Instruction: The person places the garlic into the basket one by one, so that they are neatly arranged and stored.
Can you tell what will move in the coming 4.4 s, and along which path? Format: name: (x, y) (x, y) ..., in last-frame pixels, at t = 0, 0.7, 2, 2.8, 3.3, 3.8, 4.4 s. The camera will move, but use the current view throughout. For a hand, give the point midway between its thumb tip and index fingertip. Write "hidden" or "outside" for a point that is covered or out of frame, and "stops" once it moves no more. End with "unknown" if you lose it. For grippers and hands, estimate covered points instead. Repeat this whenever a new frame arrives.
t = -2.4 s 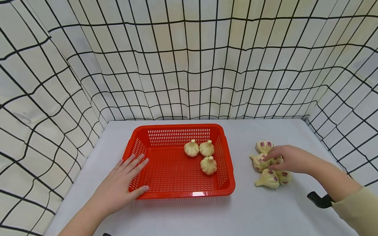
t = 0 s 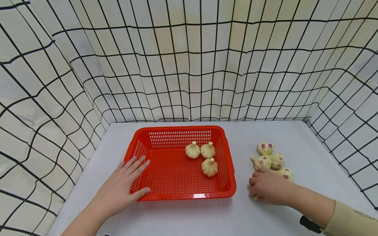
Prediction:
garlic bulb with purple marks: (259, 192) (255, 186) (242, 148) (210, 140) (195, 150) (194, 162) (193, 167)
right hand: (246, 199) (242, 189) (236, 144) (204, 133) (190, 143) (186, 155) (187, 159)

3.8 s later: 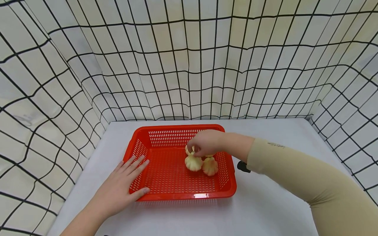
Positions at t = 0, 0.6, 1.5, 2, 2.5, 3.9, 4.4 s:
right hand: (185, 155) (187, 159) (188, 159) (191, 150) (211, 140) (247, 163) (246, 165)

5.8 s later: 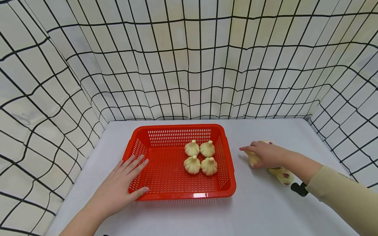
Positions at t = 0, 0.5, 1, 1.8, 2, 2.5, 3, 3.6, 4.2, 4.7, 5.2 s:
garlic bulb with purple marks: (254, 159) (251, 158) (249, 160) (250, 162) (252, 162) (252, 155) (246, 140) (222, 147) (213, 170) (212, 180) (212, 182)
right hand: (238, 158) (236, 159) (238, 157) (241, 156) (242, 156) (244, 149) (240, 135) (216, 142) (204, 164) (203, 175) (204, 178)

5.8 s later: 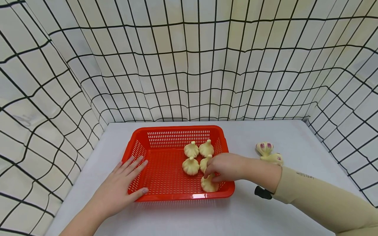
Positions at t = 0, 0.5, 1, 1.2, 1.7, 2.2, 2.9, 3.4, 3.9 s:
garlic bulb with purple marks: (264, 148) (264, 148) (264, 148) (264, 148) (264, 148) (263, 148) (262, 148) (261, 145) (253, 150)
right hand: (202, 181) (204, 170) (227, 149) (239, 147) (255, 145) (254, 149) (253, 147) (252, 144) (244, 149)

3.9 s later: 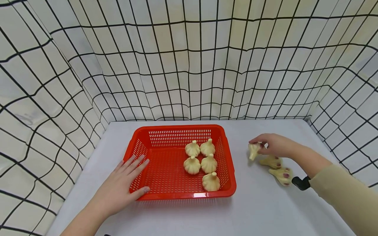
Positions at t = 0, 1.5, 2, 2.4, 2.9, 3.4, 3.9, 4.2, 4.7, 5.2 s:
garlic bulb with purple marks: (255, 149) (248, 164) (249, 165) (249, 166) (249, 165) (250, 165) (249, 158) (248, 151) (233, 142) (207, 150)
right hand: (245, 148) (243, 160) (244, 161) (245, 165) (245, 165) (246, 160) (245, 152) (244, 145) (230, 136) (203, 144)

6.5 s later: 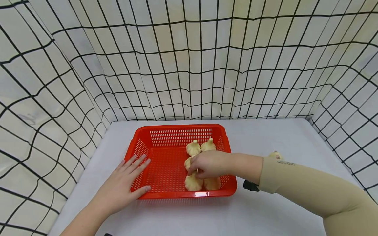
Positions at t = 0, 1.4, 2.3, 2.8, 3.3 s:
right hand: (186, 177) (191, 168) (223, 148) (245, 152) (254, 159)

